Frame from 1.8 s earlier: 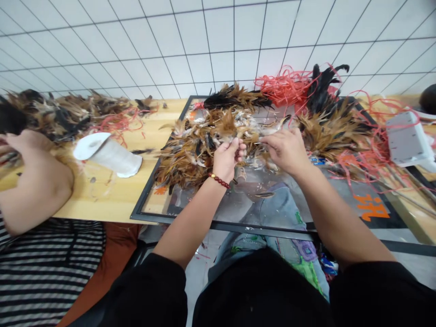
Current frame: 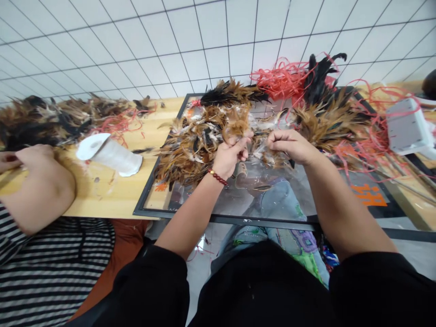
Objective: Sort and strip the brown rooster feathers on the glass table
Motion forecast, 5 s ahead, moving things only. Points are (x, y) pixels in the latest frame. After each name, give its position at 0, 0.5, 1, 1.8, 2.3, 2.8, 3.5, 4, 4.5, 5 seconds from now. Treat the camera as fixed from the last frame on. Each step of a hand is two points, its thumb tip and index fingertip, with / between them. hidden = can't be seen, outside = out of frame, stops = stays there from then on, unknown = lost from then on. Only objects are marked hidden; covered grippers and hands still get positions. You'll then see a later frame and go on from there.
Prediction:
small bunch of brown feathers: (237, 124) (237, 126) (247, 135) (246, 134) (240, 129) (240, 130) (244, 133) stops
left hand: (250, 138)/(251, 142) (247, 136)/(247, 140) (257, 145)/(256, 149) (253, 145)/(253, 148) (252, 138)/(250, 143) (249, 141)/(250, 144) (253, 144)/(253, 146) (250, 144)/(251, 145) (251, 145)/(254, 146) (254, 146)/(254, 146)
right hand: (267, 146)/(271, 149) (258, 138)/(258, 140) (252, 144)/(257, 143) (255, 145)/(254, 143) (253, 147)/(254, 147) (254, 137)/(262, 141) (251, 147)/(254, 143) (256, 139)/(263, 140) (254, 142)/(259, 143) (254, 144)/(256, 144)

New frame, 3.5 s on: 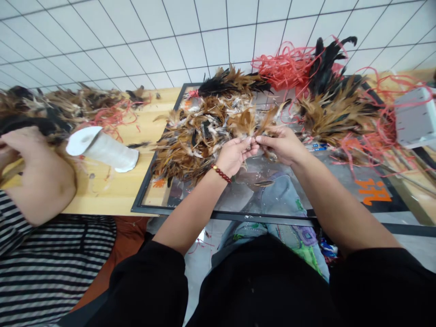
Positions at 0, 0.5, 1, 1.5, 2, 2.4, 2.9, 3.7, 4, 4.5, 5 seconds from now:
right hand: (252, 141)/(255, 137) (257, 132)/(264, 134) (255, 136)/(260, 137) (255, 138)/(257, 138) (255, 136)/(259, 136) (256, 133)/(265, 139) (260, 129)/(266, 136) (258, 136)/(261, 138) (261, 129)/(268, 136) (258, 132)/(267, 139) (249, 144)/(260, 146)

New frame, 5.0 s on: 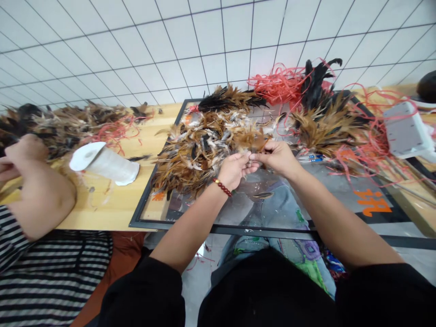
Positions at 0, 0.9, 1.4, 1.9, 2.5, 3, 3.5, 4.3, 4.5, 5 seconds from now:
small bunch of brown feathers: (249, 142) (258, 147) (262, 145) (246, 152) (249, 155) (246, 160) (244, 165) stops
piece of red plastic string: hidden hidden hidden hidden hidden hidden hidden (358, 170) (368, 169) (381, 146)
left hand: (250, 153)/(252, 157) (262, 159)/(257, 166) (259, 162)/(259, 169) (245, 158)/(248, 167) (256, 150)/(259, 156) (249, 140)/(250, 147) (244, 144)/(246, 146) (247, 145)/(249, 147) (248, 146)/(249, 148) (244, 146)/(248, 146)
right hand: (247, 157)/(259, 158) (256, 165)/(261, 165) (253, 152)/(261, 155) (251, 159)/(238, 153) (246, 155)/(257, 165) (244, 158)/(246, 168) (322, 149)/(318, 147) (370, 177)/(367, 178) (374, 173)/(374, 173) (380, 149)/(384, 146)

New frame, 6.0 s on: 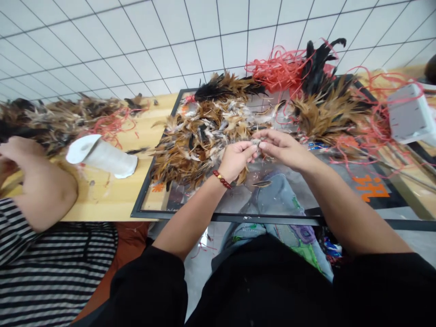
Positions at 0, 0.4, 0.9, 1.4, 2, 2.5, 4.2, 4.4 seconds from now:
small bunch of brown feathers: (245, 163) (249, 168) (251, 166) (249, 168) (248, 154) (256, 156) (246, 157) (246, 160)
piece of red plastic string: (258, 142) (261, 148) (260, 141) (260, 146) (259, 148) (262, 150) (253, 142) (251, 140)
left hand: (261, 146)/(257, 155) (270, 150)/(260, 159) (263, 145)/(261, 152) (266, 147)/(264, 155) (248, 148)/(252, 156) (261, 152)/(261, 161) (250, 135)/(255, 144) (254, 138)/(256, 144)
right hand: (257, 145)/(250, 141) (262, 146)/(252, 143) (261, 141)/(256, 140) (258, 144)/(254, 147) (264, 152)/(263, 156) (260, 150)/(262, 156) (254, 148)/(260, 150) (257, 145)/(264, 148)

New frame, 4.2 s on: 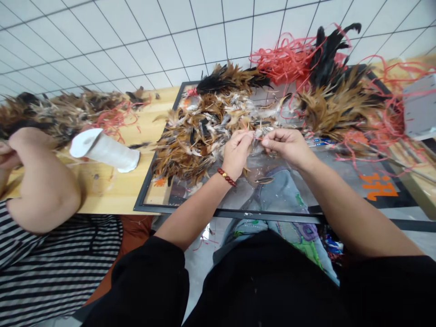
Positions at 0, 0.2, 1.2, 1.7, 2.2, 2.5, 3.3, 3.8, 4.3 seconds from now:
small bunch of brown feathers: (248, 153) (248, 155) (255, 154) (256, 150) (253, 148) (255, 151) (260, 142) (264, 142) (264, 144)
piece of red plastic string: (256, 137) (253, 135) (255, 139) (260, 140) (260, 143) (261, 145) (266, 139) (274, 136) (271, 141)
left hand: (253, 130)/(258, 139) (257, 133)/(259, 140) (258, 138)/(257, 153) (266, 140)/(259, 147) unknown
right hand: (257, 144)/(263, 146) (260, 140)/(267, 144) (262, 140)/(262, 140) (264, 142)/(268, 142) (260, 150)/(264, 149) (259, 147)/(261, 150) (270, 128)/(271, 135) (269, 127)/(274, 135) (265, 129)/(273, 134)

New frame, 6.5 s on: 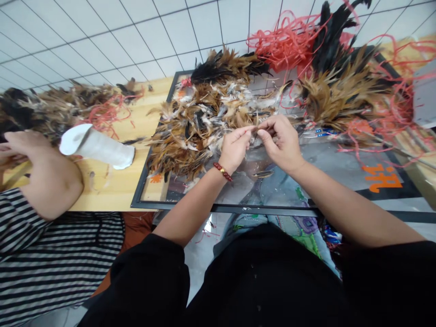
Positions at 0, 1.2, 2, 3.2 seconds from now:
left hand: (251, 131)/(257, 133) (259, 134)/(253, 132) (250, 134)/(252, 123) (265, 130)/(257, 140)
right hand: (259, 132)/(258, 133) (256, 145)/(253, 132) (255, 139)/(256, 143) (266, 127)/(262, 128)

